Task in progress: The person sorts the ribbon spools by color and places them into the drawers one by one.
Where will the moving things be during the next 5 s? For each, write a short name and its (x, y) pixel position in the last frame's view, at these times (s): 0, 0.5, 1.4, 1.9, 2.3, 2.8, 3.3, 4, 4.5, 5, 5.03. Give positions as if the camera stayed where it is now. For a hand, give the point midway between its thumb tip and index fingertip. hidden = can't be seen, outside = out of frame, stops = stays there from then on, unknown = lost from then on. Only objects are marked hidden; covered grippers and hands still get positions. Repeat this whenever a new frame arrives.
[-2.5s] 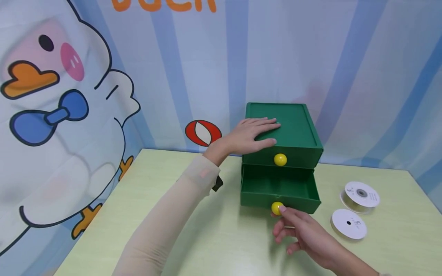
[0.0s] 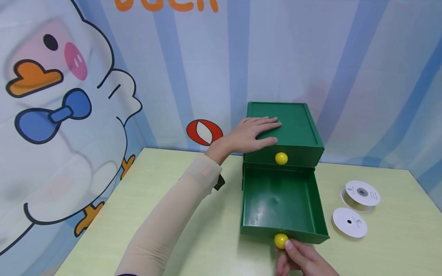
right hand: (274, 239) (276, 228) (284, 231) (315, 230) (332, 219) (337, 222) stops

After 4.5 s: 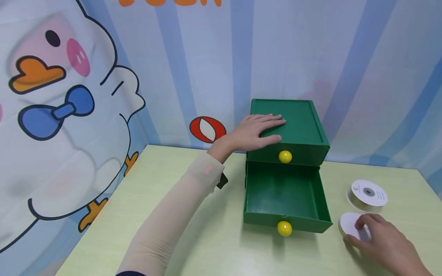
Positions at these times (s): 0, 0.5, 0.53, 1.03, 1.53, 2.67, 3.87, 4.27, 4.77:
thin white ribbon spool: (356, 228) (357, 226) (358, 226) (360, 223) (365, 209) (350, 191) (306, 194) (300, 195) (287, 191)
right hand: (340, 228) (341, 225) (341, 225) (344, 221) (347, 206) (332, 190) (293, 191) (285, 193) (275, 190)

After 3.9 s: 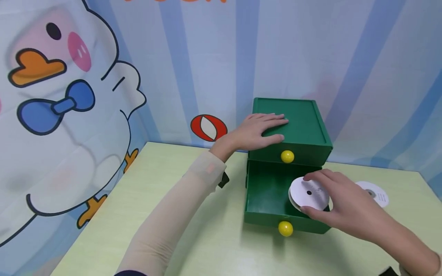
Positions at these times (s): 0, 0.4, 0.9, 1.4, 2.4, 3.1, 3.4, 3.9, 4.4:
thin white ribbon spool: (309, 195) (302, 195) (289, 191) (281, 199) (282, 207) stops
right hand: (295, 191) (287, 193) (277, 190) (269, 195) (271, 192) (274, 189) (276, 189) (296, 201) (293, 219)

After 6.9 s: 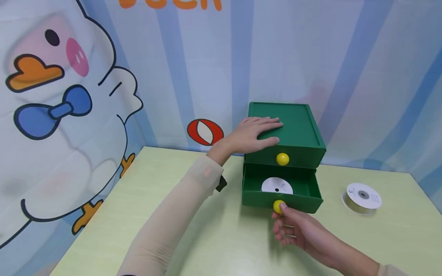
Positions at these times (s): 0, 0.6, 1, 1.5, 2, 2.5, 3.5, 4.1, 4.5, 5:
green middle drawer with yellow knob: (281, 190) (280, 183) (279, 180) (279, 175) stops
right hand: (270, 205) (269, 192) (268, 186) (268, 178) (267, 176) (274, 181) (264, 190) (263, 191) (264, 199) (265, 209)

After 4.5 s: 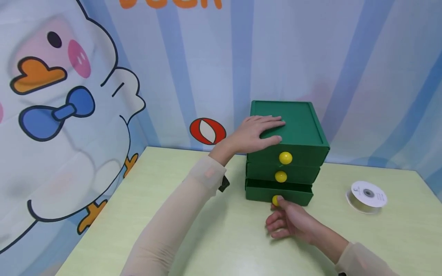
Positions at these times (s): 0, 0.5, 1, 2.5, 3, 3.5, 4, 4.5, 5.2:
green bottom drawer with yellow knob: (278, 192) (279, 196) (280, 202) (281, 218) stops
right hand: (268, 198) (269, 208) (270, 219) (270, 249) (272, 251) (287, 252) (313, 249) (346, 212) (351, 193)

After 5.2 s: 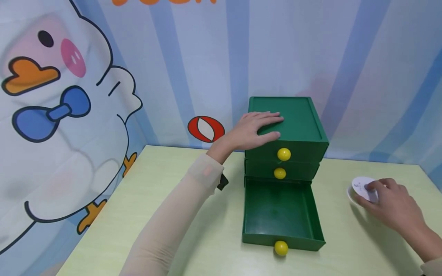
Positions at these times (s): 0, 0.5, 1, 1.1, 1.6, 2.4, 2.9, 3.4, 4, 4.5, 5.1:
gold ribbon spool: (367, 192) (367, 192) (367, 193) (367, 192) (365, 193) (350, 190) (332, 193) (314, 198) (291, 210) (278, 213) (278, 215)
right hand: (351, 188) (349, 187) (351, 186) (351, 187) (350, 187) (335, 187) (316, 192) (299, 199) (281, 212) (268, 216) (268, 219)

